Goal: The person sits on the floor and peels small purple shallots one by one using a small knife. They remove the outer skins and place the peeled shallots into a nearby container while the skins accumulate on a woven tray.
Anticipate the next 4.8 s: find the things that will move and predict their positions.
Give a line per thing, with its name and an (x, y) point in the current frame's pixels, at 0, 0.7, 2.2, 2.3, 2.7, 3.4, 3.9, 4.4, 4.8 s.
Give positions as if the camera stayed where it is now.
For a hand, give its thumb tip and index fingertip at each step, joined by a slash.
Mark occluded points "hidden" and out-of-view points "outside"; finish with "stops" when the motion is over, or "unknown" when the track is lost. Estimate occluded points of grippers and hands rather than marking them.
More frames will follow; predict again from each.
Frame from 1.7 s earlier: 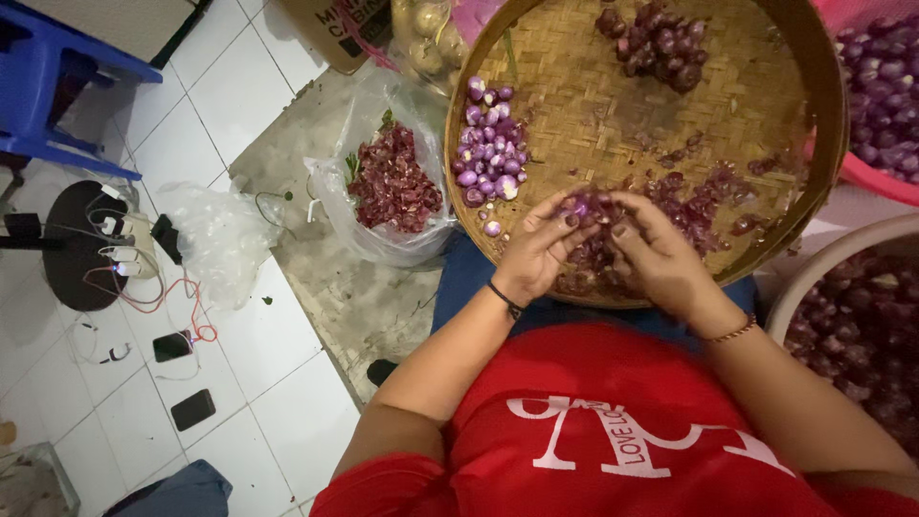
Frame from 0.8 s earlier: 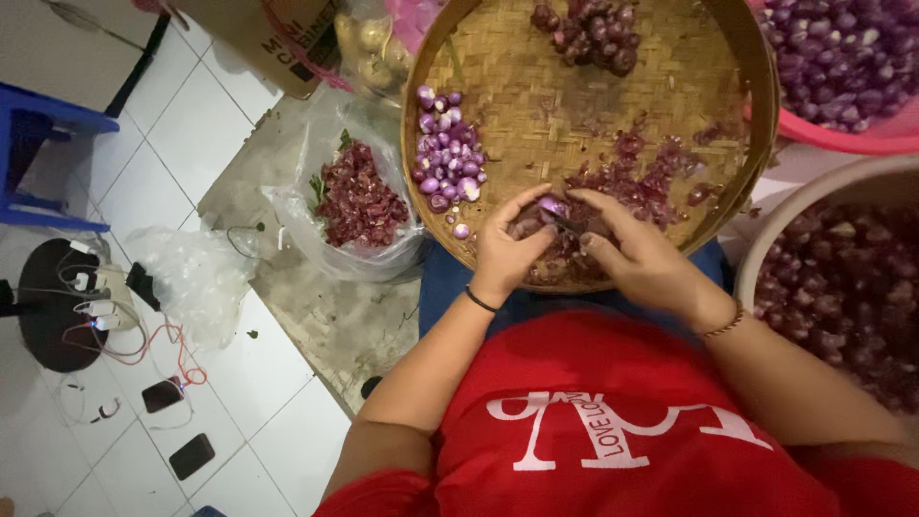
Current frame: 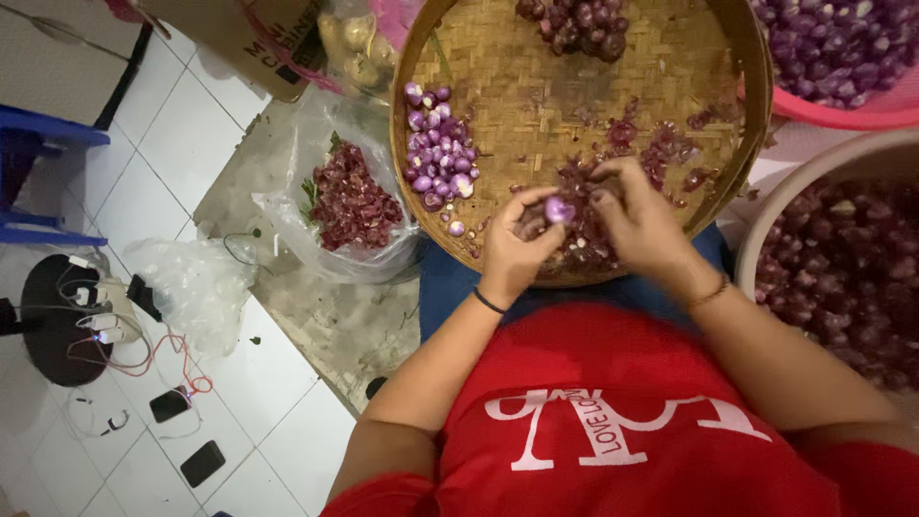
small knife: (592, 184) (587, 193) (643, 177) (643, 180) (640, 190) (640, 185) (590, 200) (589, 197) (588, 193)
purple shallot: (557, 210) (532, 200) (446, 156) (442, 155) hidden hidden hidden hidden hidden
small purple shallot: hidden hidden hidden hidden hidden (560, 182) (572, 189) (574, 197) (582, 203)
left hand: (560, 230)/(555, 194) (533, 219)/(526, 181) (450, 164)/(447, 140) (448, 162)/(446, 138) (518, 176)/(528, 158) (557, 183)/(569, 168) (571, 192)/(576, 177) (578, 201)/(581, 190) (582, 205)/(586, 188)
right hand: (599, 199)/(596, 181) (600, 223)/(587, 186) (655, 192)/(640, 163) (655, 195)/(643, 169) (655, 205)/(651, 173) (644, 205)/(634, 184) (608, 218)/(603, 177) (610, 216)/(610, 183) (607, 215)/(603, 194)

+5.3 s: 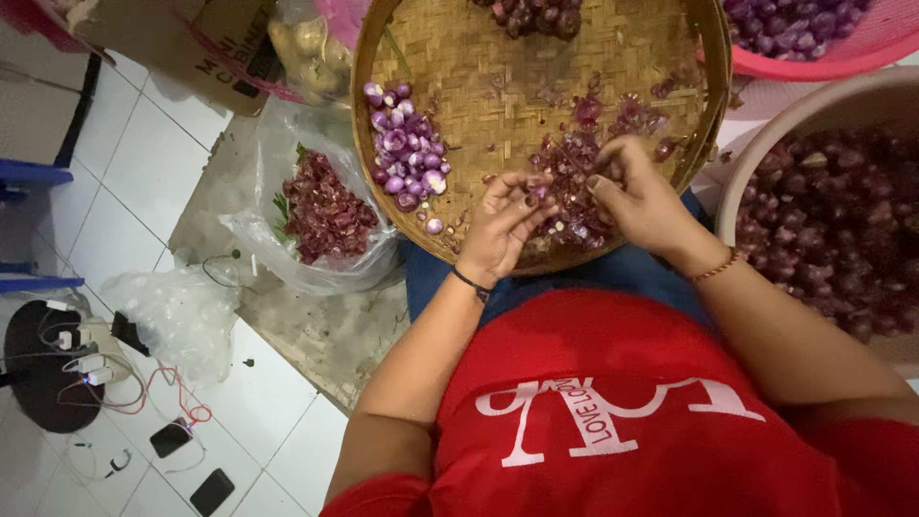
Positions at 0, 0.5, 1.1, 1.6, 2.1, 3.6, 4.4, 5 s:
small knife: (592, 172) (553, 195) (547, 193) (547, 194) (559, 196) (566, 194) (558, 196) (552, 197)
right hand: (589, 180)/(595, 160) (566, 212)/(552, 182) (567, 216)/(556, 180) (568, 216)/(556, 182) (575, 211)/(556, 188) (580, 209)/(565, 192) (602, 197)/(599, 148) (573, 218)/(560, 185)

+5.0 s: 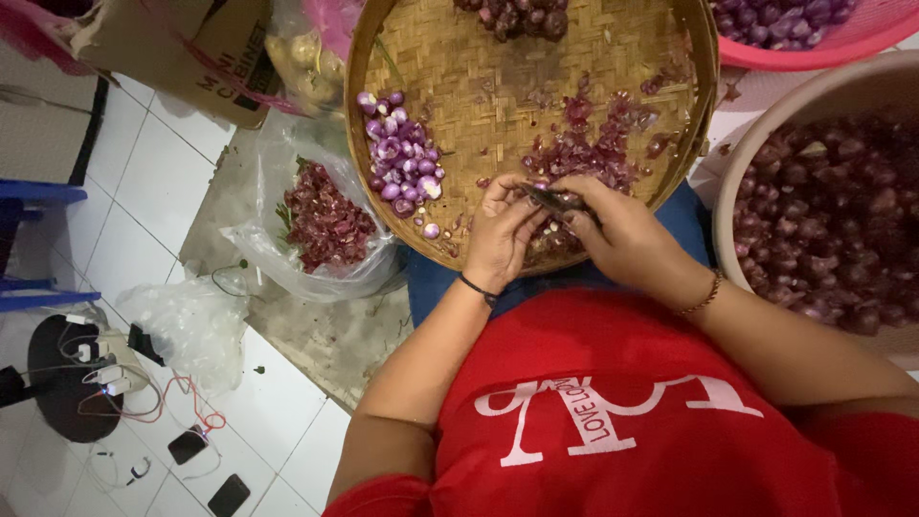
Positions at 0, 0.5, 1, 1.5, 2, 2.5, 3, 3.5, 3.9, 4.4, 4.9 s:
small knife: (546, 198) (552, 191) (554, 193) (552, 196) (564, 191) (553, 194) (564, 195) (562, 187) (563, 191) (583, 179) (586, 151)
left hand: (532, 195)/(526, 182) (534, 197)/(531, 182) (535, 197)/(532, 184) (533, 196)/(530, 184) (534, 200)/(532, 182) (538, 202)/(533, 185) (538, 197)/(533, 179) (537, 195)/(530, 176) (537, 196)/(523, 165) (517, 201)/(515, 174) (403, 169)/(391, 153)
right hand: (568, 219)/(553, 187) (574, 213)/(564, 182) (570, 212)/(554, 184) (573, 216)/(560, 183) (581, 210)/(563, 188) (575, 215)/(561, 187) (574, 213)/(557, 191) (570, 214)/(554, 183) (576, 209)/(559, 182) (587, 193)/(574, 166) (603, 163)/(605, 140)

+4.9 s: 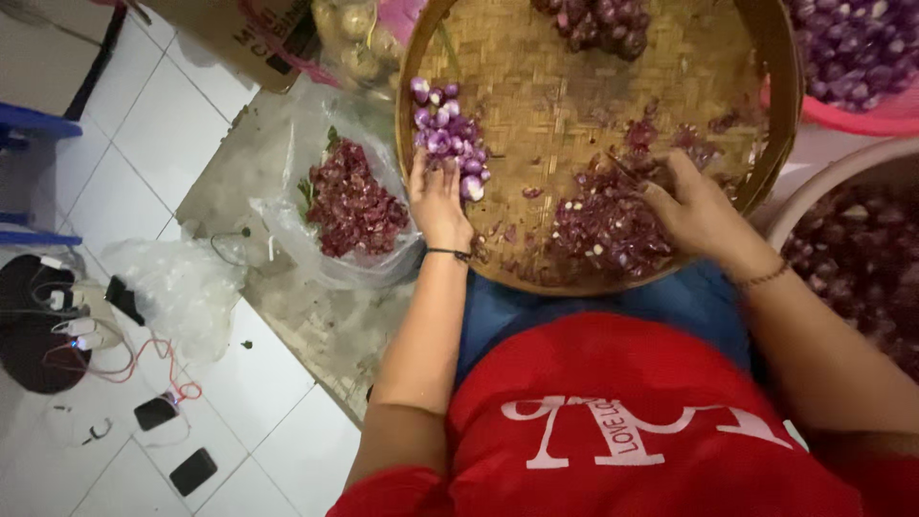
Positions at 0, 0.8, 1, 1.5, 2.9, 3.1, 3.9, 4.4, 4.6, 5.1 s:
small knife: (629, 174) (637, 47) (608, 102) (561, 220) (554, 212) (558, 200) (603, 174) (567, 232) (566, 229) (580, 220)
round reddish shallot: hidden (618, 63) (586, 121) (545, 189) (551, 217) (555, 214) (555, 218) (555, 210) (553, 216) (559, 224)
left hand: (438, 166)/(426, 149) (565, 192)/(567, 159) (556, 164)/(557, 127) (538, 207)/(540, 172) (552, 226)/(549, 197) (553, 227)/(551, 198) (546, 229)/(551, 201) (548, 226)/(545, 197) (551, 229)/(551, 201) (551, 229)/(554, 204)
right hand: (645, 188)/(649, 165) (613, 58)/(634, 47) (595, 126)/(606, 113) (584, 240)/(577, 186) (578, 233)/(579, 202) (580, 222)/(581, 199) (624, 197)/(632, 164) (590, 252)/(579, 211) (590, 251)/(574, 213) (595, 236)/(578, 214)

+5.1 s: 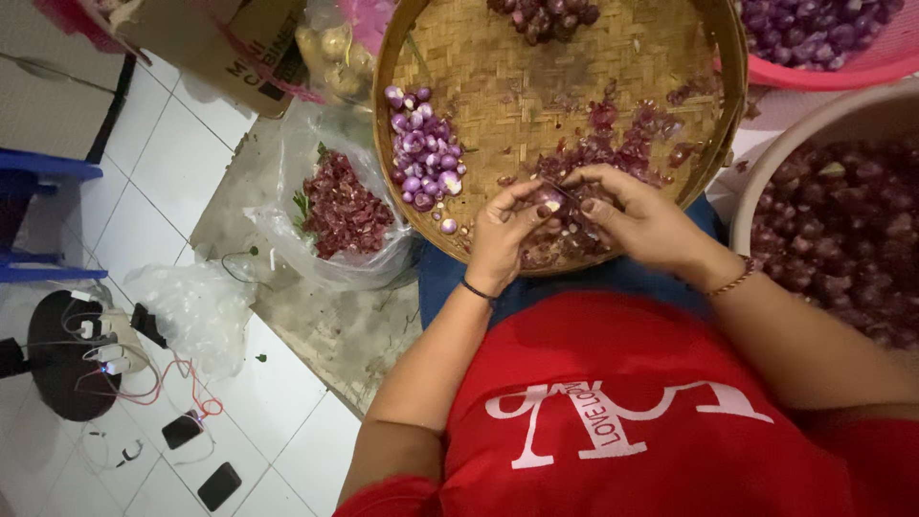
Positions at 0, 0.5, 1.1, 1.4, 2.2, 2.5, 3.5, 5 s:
small knife: (566, 194) (599, 169) (573, 194) (588, 180) (551, 197) (563, 188) (558, 196) (571, 192)
right hand: (582, 209)/(564, 188) (608, 182)/(593, 160) (580, 210)/(565, 183) (596, 194)/(582, 167) (577, 218)/(567, 180) (571, 204)/(565, 185) (579, 213)/(556, 182) (578, 209)/(555, 188)

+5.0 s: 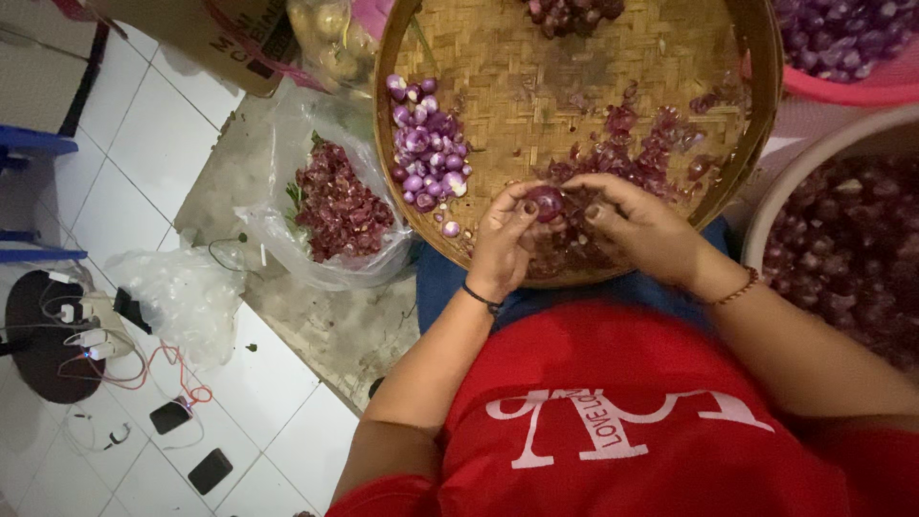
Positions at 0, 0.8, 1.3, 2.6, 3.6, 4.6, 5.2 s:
small knife: (577, 197) (569, 202) (562, 206) (573, 203) (607, 180) (553, 214) (583, 197)
left hand: (531, 203)/(541, 186) (533, 205)/(543, 188) (528, 204)/(537, 187) (531, 206)/(549, 186) (532, 213)/(538, 175) (545, 219)/(534, 180) (547, 219)/(535, 188)
right hand: (584, 215)/(561, 192) (581, 219)/(561, 197) (582, 227)/(562, 189) (582, 217)/(560, 199) (605, 190)/(594, 160) (580, 242)/(559, 197) (592, 209)/(569, 182)

